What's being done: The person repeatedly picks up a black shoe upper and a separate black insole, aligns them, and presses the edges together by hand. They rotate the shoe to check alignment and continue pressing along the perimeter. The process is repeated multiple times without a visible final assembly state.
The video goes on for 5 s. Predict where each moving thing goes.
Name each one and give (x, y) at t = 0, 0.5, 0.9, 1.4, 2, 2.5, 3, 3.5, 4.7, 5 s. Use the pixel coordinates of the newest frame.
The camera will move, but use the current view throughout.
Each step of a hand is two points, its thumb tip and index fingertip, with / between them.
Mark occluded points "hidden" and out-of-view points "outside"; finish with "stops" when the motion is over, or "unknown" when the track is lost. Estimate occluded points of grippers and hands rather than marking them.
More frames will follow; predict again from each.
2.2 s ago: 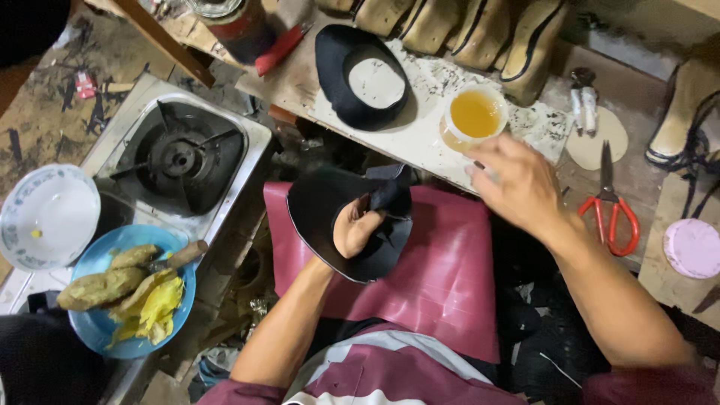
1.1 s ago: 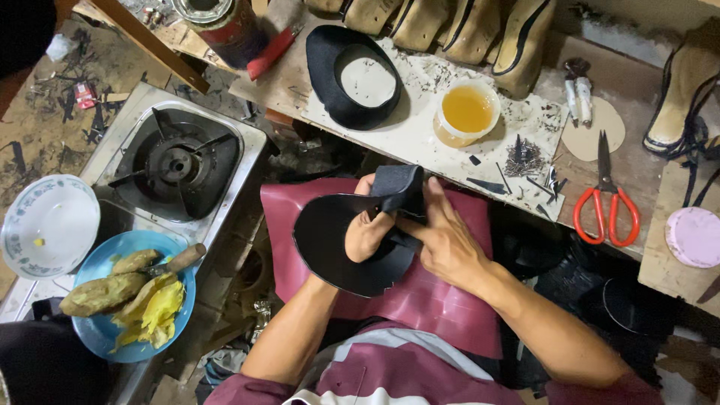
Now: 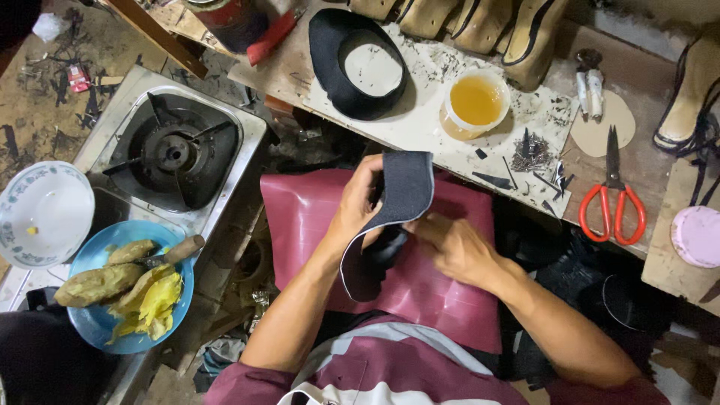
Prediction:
black shoe upper: (388, 219) (389, 208) (396, 240) (398, 243) (390, 225) (353, 220) (386, 246) (398, 242) (292, 201) (374, 250)
left hand: (410, 195)/(400, 161) (383, 190)/(367, 157) (396, 209)/(375, 186) (406, 220)/(397, 187) (381, 203)/(389, 198) (392, 196)/(407, 200) (406, 207)/(417, 206) (398, 200)/(409, 194) (371, 194)/(380, 191) (392, 192)/(398, 192)
right hand: (430, 245)/(413, 223) (428, 222)/(433, 182) (410, 216)/(422, 180) (413, 204)/(420, 167) (462, 129)/(479, 119) (432, 225)/(423, 200) (444, 214)/(430, 195) (446, 215)/(430, 198) (451, 171)/(458, 166) (436, 213)/(415, 194)

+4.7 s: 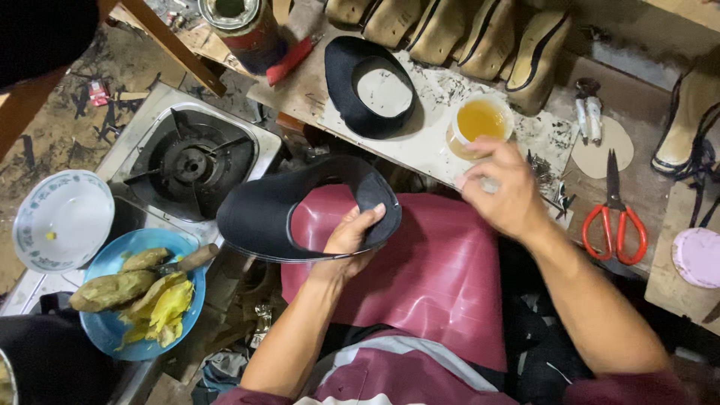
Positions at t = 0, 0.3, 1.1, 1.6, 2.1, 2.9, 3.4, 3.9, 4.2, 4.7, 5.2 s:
black shoe upper: (304, 214) (383, 263) (375, 235) (377, 252) (386, 260) (373, 237) (383, 256) (373, 250) (370, 238) (356, 241) (365, 246)
left hand: (380, 209)/(389, 206) (400, 208)/(407, 207) (371, 185)/(371, 173) (379, 201)/(380, 194) (388, 203)/(396, 199) (388, 216)/(400, 219) (407, 224)/(420, 220) (392, 207)/(404, 205) (386, 199)/(400, 199) (390, 226)/(394, 237) (400, 233)/(410, 236)
right hand: (458, 188)/(465, 184) (444, 228)/(424, 209) (469, 154)/(478, 129) (451, 209)/(451, 191) (446, 241)/(422, 233) (467, 154)/(481, 132) (440, 231)/(422, 214) (445, 242)/(423, 236) (430, 251)/(423, 217) (470, 172)/(477, 157) (446, 246)/(420, 232)

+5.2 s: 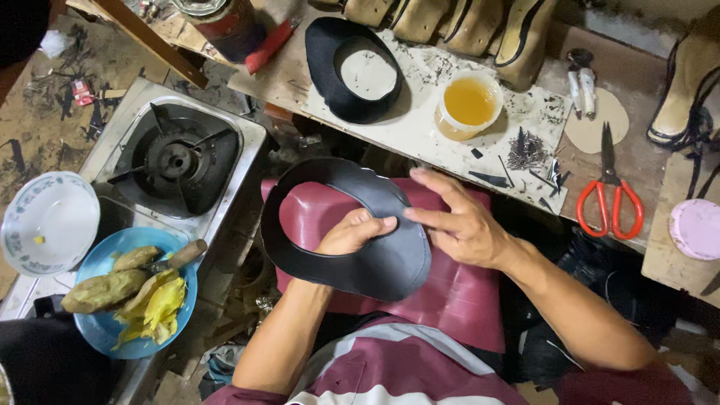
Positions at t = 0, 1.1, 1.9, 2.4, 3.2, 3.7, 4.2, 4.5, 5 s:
black shoe upper: (354, 234) (363, 238) (387, 250) (376, 237) (366, 220) (372, 220) (357, 206) (363, 209) (359, 205)
left hand: (390, 219)/(400, 221) (369, 198)/(379, 190) (402, 222)/(412, 206) (380, 205)/(384, 180) (385, 213)/(397, 211) (392, 215)/(408, 215) (381, 194)/(393, 187) (392, 204)/(403, 199) (385, 202)/(397, 198)
right hand: (437, 230)/(408, 216) (452, 140)/(470, 98) (441, 199)/(417, 187) (436, 225)/(415, 218) (450, 158)/(456, 149) (433, 225)/(407, 212) (428, 235)/(409, 239) (444, 196)/(441, 185) (438, 194)/(432, 168)

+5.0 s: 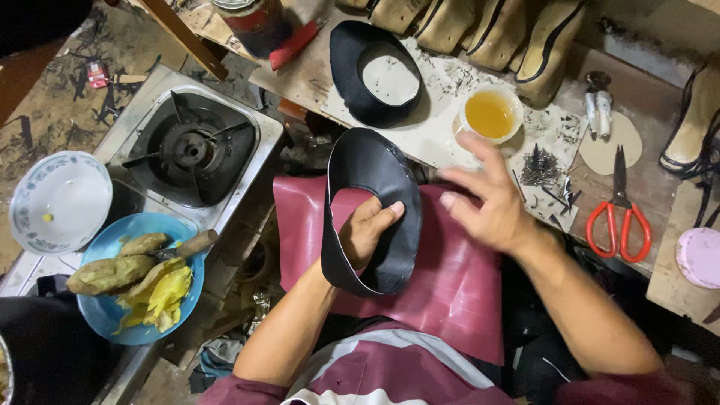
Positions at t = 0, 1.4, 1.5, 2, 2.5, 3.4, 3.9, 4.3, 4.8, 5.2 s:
black shoe upper: (372, 208) (370, 206) (361, 199) (416, 220) (643, 389) hidden hidden hidden hidden hidden
left hand: (398, 207)/(411, 204) (394, 194)/(408, 191) (388, 185)/(401, 183) (451, 217)/(447, 207) (463, 257)/(466, 246) (458, 254)/(460, 244) (379, 292)/(384, 287) (278, 356)/(277, 358) (261, 404)/outside outside
right hand: (452, 203)/(448, 177) (447, 260)/(431, 263) (455, 256)/(451, 245) (461, 285)/(519, 242) outside (544, 382)/(536, 394) (522, 369)/(541, 378) (506, 357)/(518, 348) (524, 339)/(536, 319) (520, 351)/(526, 336)

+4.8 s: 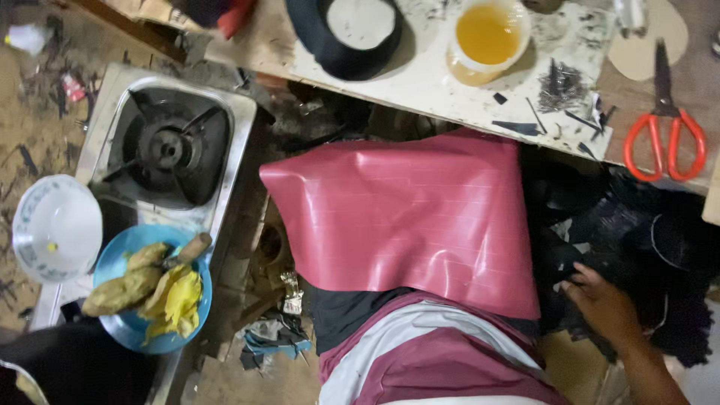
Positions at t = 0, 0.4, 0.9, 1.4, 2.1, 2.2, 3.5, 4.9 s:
black shoe upper: (345, 32) (345, 32) (345, 32) (345, 32) (397, 155) (372, 215) (371, 234) (354, 231)
left hand: (302, 381)/(305, 380) (307, 385)/(309, 387) (309, 345)/(310, 349) (366, 168)/(353, 121) (378, 144)/(375, 140) (390, 172)/(394, 162) (417, 173)/(414, 170) (389, 199)/(390, 171)
right hand: (559, 281)/(571, 257) (556, 292)/(561, 275) (578, 281)/(593, 263) (559, 224)/(568, 195) (498, 207)/(503, 179) (479, 190)/(485, 158) (454, 190)/(456, 158) (456, 139)/(470, 106)

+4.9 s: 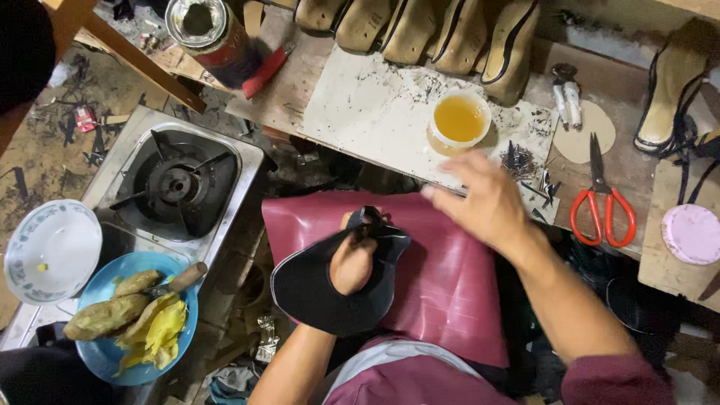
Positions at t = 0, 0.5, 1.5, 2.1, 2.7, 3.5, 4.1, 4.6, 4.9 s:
black shoe upper: (340, 273) (334, 262) (345, 232) (342, 229) (362, 250) (345, 249) (372, 249) (386, 245) (401, 251)
left hand: (374, 244)/(376, 220) (363, 244)/(365, 213) (390, 240)/(404, 214) (378, 240)/(390, 225) (385, 241)/(396, 215) (379, 211)/(375, 188) (389, 213)/(390, 190) (387, 219)/(393, 191) (380, 225)/(392, 193)
right hand: (433, 197)/(444, 172) (458, 153)/(477, 153) (440, 234)/(417, 224) (441, 240)/(407, 231) (435, 250)/(409, 244) (457, 159)/(466, 140) (425, 231)/(405, 215) (428, 243)/(431, 238) (418, 253)/(404, 243)

